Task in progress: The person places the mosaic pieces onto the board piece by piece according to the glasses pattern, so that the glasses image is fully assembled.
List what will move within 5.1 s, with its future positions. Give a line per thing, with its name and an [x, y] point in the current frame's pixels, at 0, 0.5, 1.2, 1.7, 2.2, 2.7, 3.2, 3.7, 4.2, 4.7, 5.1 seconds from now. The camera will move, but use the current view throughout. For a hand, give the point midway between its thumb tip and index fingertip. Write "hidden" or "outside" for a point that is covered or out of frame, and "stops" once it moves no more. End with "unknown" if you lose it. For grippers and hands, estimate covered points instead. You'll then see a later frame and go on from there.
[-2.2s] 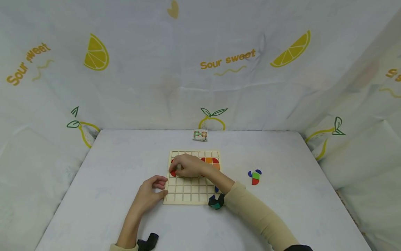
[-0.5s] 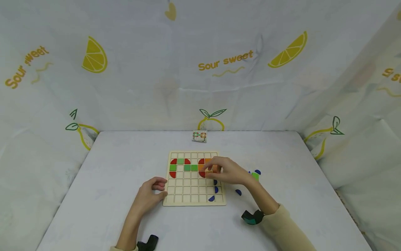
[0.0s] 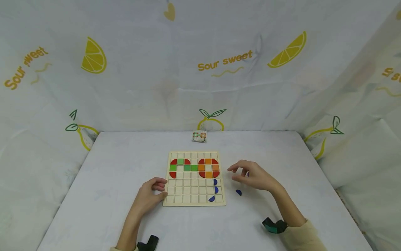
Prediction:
green square piece: [255, 176] [255, 176] [255, 175] [255, 174] [236, 174] [212, 173] [191, 170] [180, 174] stops
right hand: [236, 176] [258, 179] [260, 178] [260, 176] [240, 176] [216, 175] [195, 172] [183, 176] [182, 177] [184, 178] [192, 175]

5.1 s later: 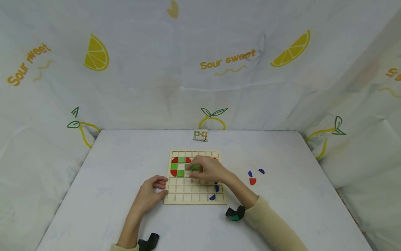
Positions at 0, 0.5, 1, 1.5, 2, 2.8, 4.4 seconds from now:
red quarter-circle piece: [253, 181] [253, 181] [253, 181] [253, 181] [254, 183] [241, 178] [188, 173]
right hand: [193, 174] [217, 174] [240, 179] [255, 184] [258, 185] [244, 180] [190, 176]

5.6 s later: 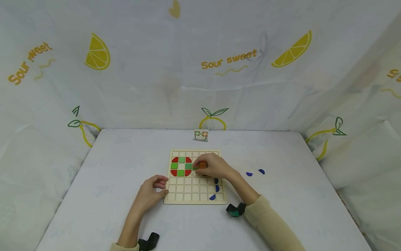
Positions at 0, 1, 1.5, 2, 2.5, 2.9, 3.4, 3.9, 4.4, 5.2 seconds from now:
blue semicircle piece: [249, 174] [249, 174] [249, 175] [249, 176] [249, 177] [250, 178] [244, 175] [218, 171] [193, 172] [175, 180]
right hand: [199, 171] [246, 175] [254, 178] [254, 179] [254, 180] [255, 180] [250, 178] [223, 173] [198, 176] [179, 183]

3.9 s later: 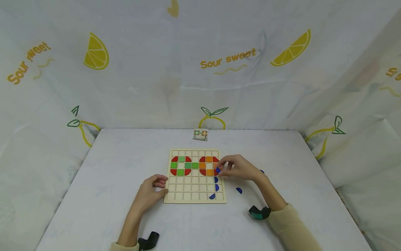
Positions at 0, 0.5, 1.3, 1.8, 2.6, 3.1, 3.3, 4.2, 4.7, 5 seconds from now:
blue semicircle piece: [218, 170] [193, 172] [175, 179] stops
right hand: [222, 172] [198, 175] [178, 182] [178, 182] [176, 180] [178, 179] [180, 178] [219, 180] [238, 191] [243, 191]

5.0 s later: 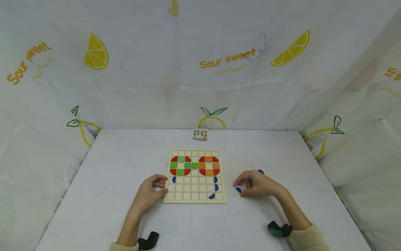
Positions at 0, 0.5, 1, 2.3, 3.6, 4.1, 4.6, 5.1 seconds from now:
blue semicircle piece: [239, 190] [238, 189] [233, 186] [181, 180] [172, 187] stops
right hand: [243, 191] [242, 192] [238, 189] [184, 182] [176, 187] [178, 186] [190, 183] [214, 180]

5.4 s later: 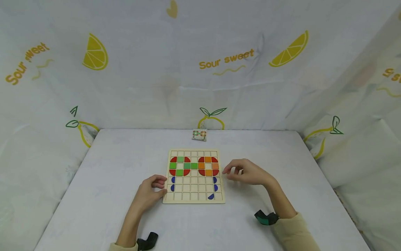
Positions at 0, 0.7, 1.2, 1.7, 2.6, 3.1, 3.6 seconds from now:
blue semicircle piece: [259, 172] [259, 172] [259, 171] [260, 171] [228, 169] [206, 171] [185, 185]
right hand: [230, 177] [258, 174] [264, 173] [265, 174] [232, 171] [209, 174] [189, 186]

